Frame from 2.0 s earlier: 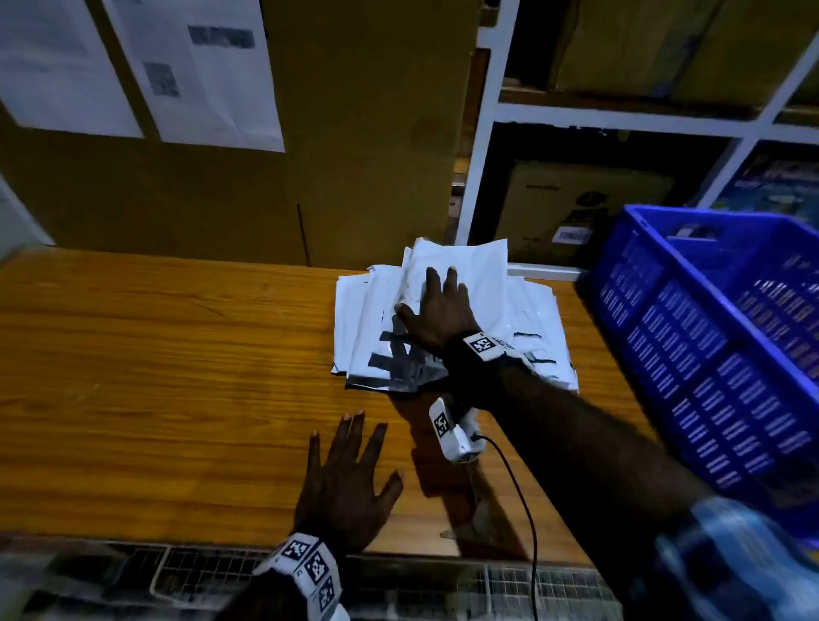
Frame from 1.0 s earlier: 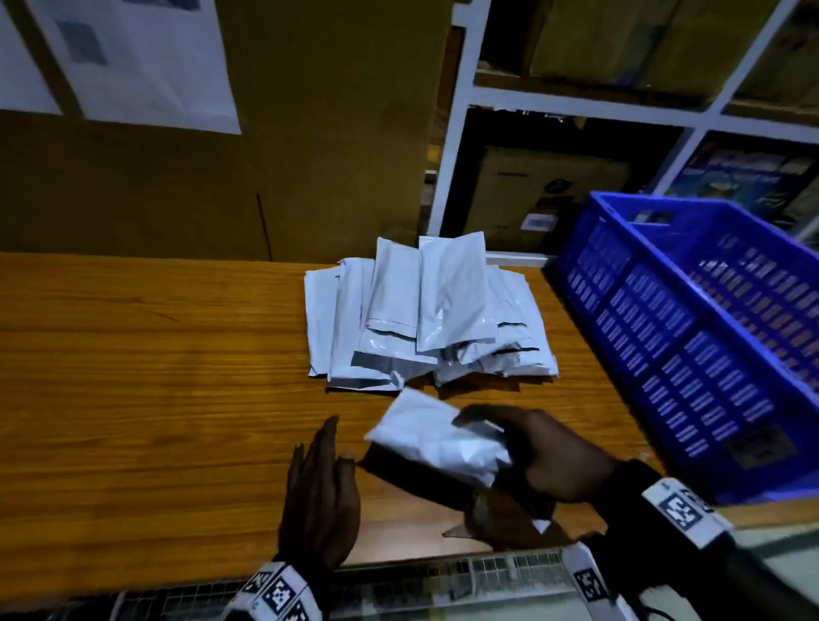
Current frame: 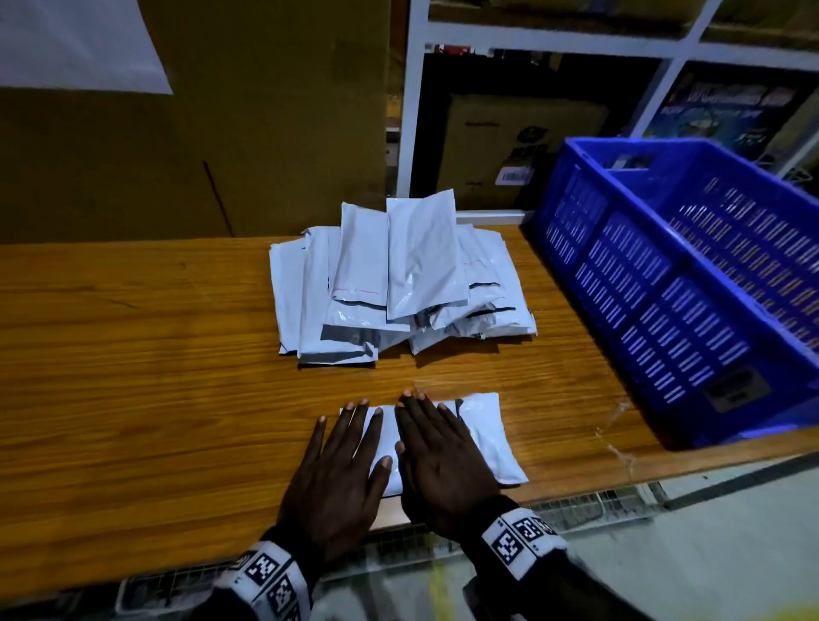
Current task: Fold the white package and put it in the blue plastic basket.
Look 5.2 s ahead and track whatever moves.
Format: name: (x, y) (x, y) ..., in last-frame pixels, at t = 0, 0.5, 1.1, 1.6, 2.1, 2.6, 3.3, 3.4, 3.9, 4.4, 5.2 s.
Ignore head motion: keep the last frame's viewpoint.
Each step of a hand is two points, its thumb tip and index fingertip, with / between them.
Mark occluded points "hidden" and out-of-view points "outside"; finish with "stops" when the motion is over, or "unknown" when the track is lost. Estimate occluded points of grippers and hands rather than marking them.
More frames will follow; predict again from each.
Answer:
left hand: (384, 458)/(378, 415) (398, 442)/(392, 411) (427, 453)/(416, 416) (453, 437)/(440, 417) (473, 439)/(448, 390) (426, 443)/(414, 415) (401, 447)/(388, 393) (400, 444)/(384, 404) (394, 449)/(383, 418) (417, 446)/(412, 409) (424, 437)/(412, 393)
right hand: (401, 446)/(401, 413) (419, 430)/(417, 406) (441, 439)/(433, 399) (481, 424)/(457, 382) (471, 421)/(457, 381) (437, 435)/(438, 400) (414, 449)/(413, 407) (411, 453)/(411, 408) (413, 456)/(410, 415) (433, 434)/(432, 395) (451, 423)/(449, 387)

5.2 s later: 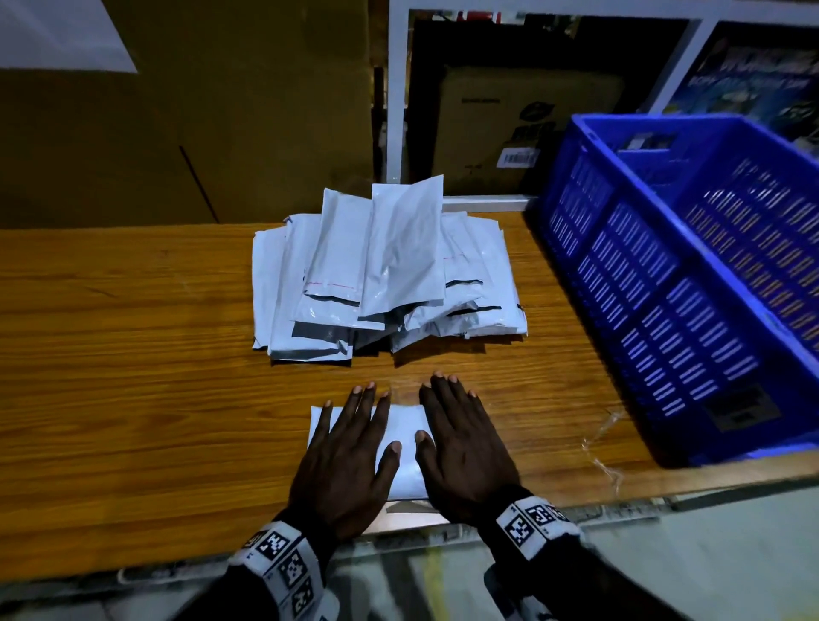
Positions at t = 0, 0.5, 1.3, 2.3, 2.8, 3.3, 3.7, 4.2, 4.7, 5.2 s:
white plastic mailer package: (397, 452) (394, 451) (397, 452) (395, 452) (395, 450) (395, 452) (395, 453) (392, 449) (399, 426) (401, 437)
left hand: (394, 443)/(386, 395) (390, 444)/(391, 403) (383, 445)/(373, 402) (388, 440)/(385, 406) (386, 432)/(380, 403) (362, 436)/(355, 394) (366, 434)/(355, 399) (377, 474)/(367, 412) (337, 450)/(354, 434) (370, 435)/(371, 408)
right hand: (421, 431)/(426, 389) (404, 438)/(409, 396) (414, 440)/(422, 395) (404, 446)/(406, 405) (404, 434)/(408, 400) (430, 430)/(438, 388) (442, 449)/(450, 387) (443, 455)/(439, 379) (454, 462)/(459, 449) (392, 457)/(389, 410)

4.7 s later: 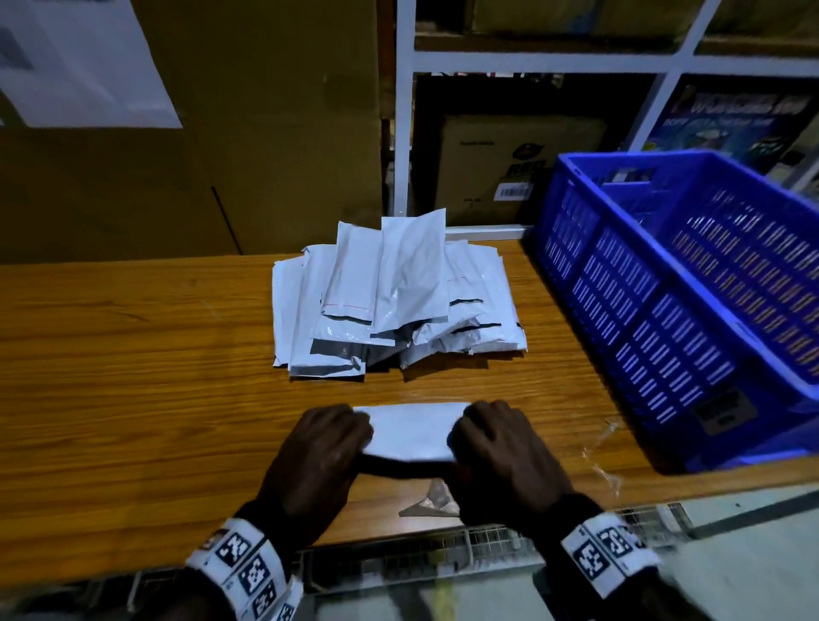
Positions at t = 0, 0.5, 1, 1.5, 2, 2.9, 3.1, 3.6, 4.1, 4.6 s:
white plastic mailer package: (409, 431) (412, 446) stops
left hand: (353, 455)/(368, 440) (383, 442)/(383, 420) (380, 459)/(377, 417) (406, 452)/(402, 407) (419, 441)/(410, 407) (430, 453)/(427, 408) (431, 454)/(427, 411) (406, 445)/(400, 410) (407, 448)/(402, 398) (388, 443)/(380, 396)
right hand: (461, 465)/(465, 452) (404, 463)/(400, 422) (399, 455)/(394, 414) (431, 458)/(426, 412) (438, 428)/(440, 400) (451, 430)/(456, 401) (451, 430)/(457, 397) (424, 439)/(428, 405) (422, 446)/(428, 407) (402, 447)/(402, 404)

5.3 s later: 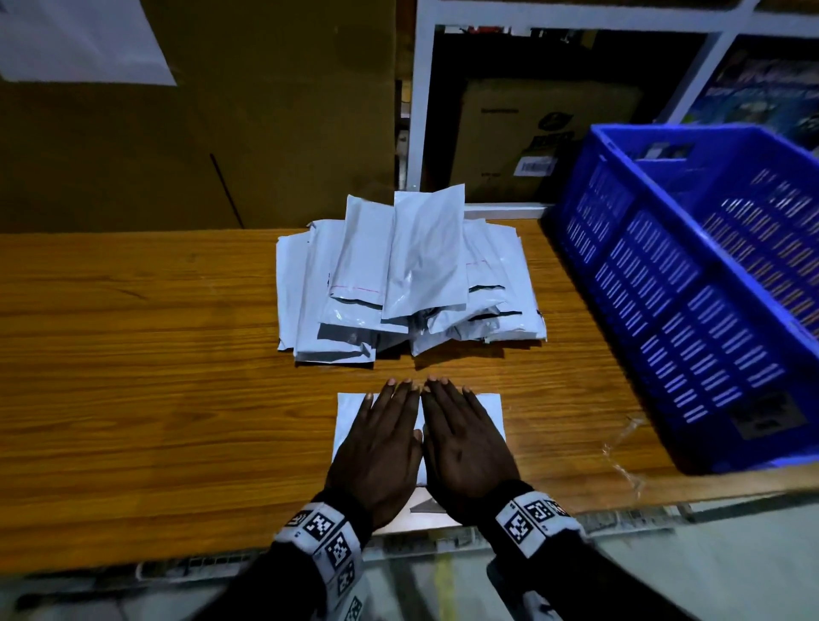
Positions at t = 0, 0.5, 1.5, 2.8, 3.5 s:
white plastic mailer package: (420, 439) (415, 439) (422, 439) (415, 420) (651, 269)
left hand: (416, 435)/(414, 401) (381, 434)/(369, 385) (380, 422)/(373, 377) (336, 463)/(377, 415) (556, 245)/(578, 242)
right hand: (425, 428)/(427, 397) (446, 427)/(462, 387) (473, 423)/(478, 384) (470, 490)/(463, 419) (792, 320)/(771, 272)

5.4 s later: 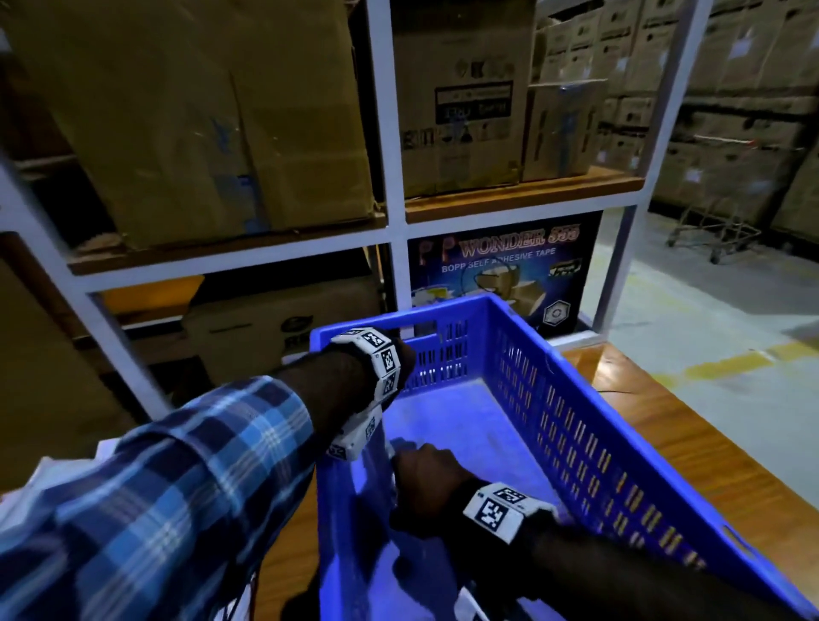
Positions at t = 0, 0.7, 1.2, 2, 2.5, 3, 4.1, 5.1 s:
white plastic mailer package: (116, 501) (116, 501) (116, 501) (116, 501) (116, 501) (116, 501) (117, 508) outside

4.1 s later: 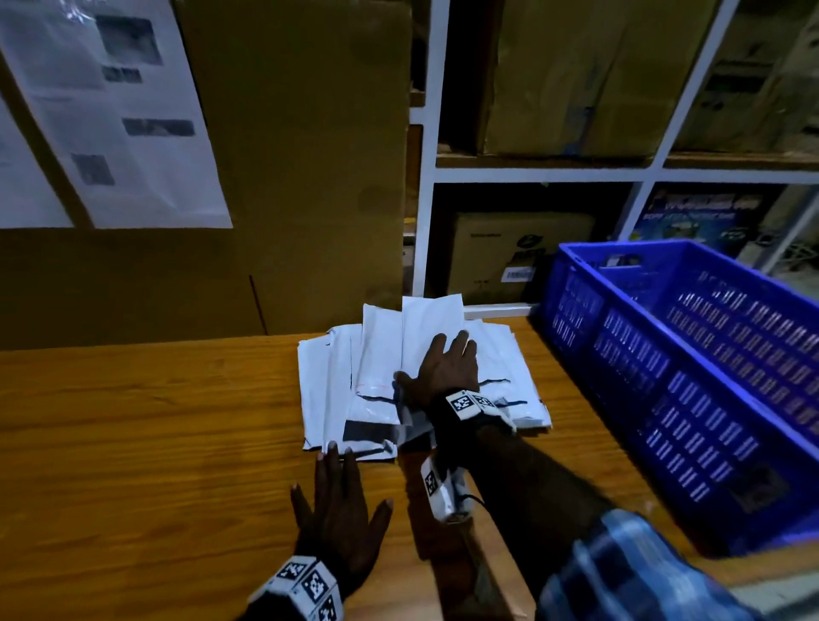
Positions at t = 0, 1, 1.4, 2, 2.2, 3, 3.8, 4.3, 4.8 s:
white plastic mailer package: (433, 346) (433, 506) (448, 526) (451, 534) (452, 535) (448, 538) stops
left hand: (390, 493)/(340, 443) (330, 497)/(331, 478) (411, 507)/(384, 476) (419, 543)/(404, 499) (421, 547)/(405, 499) (442, 530)/(420, 482) (453, 526)/(435, 481) (465, 529)/(451, 487) (440, 538)/(431, 498)
right hand: (400, 373)/(446, 335) (495, 546)/(464, 479) (443, 507)/(430, 472) (436, 544)/(427, 512) (435, 547)/(426, 508) (453, 528)/(446, 489) (471, 523)/(465, 478) (484, 526)/(485, 478) (458, 543)/(454, 498)

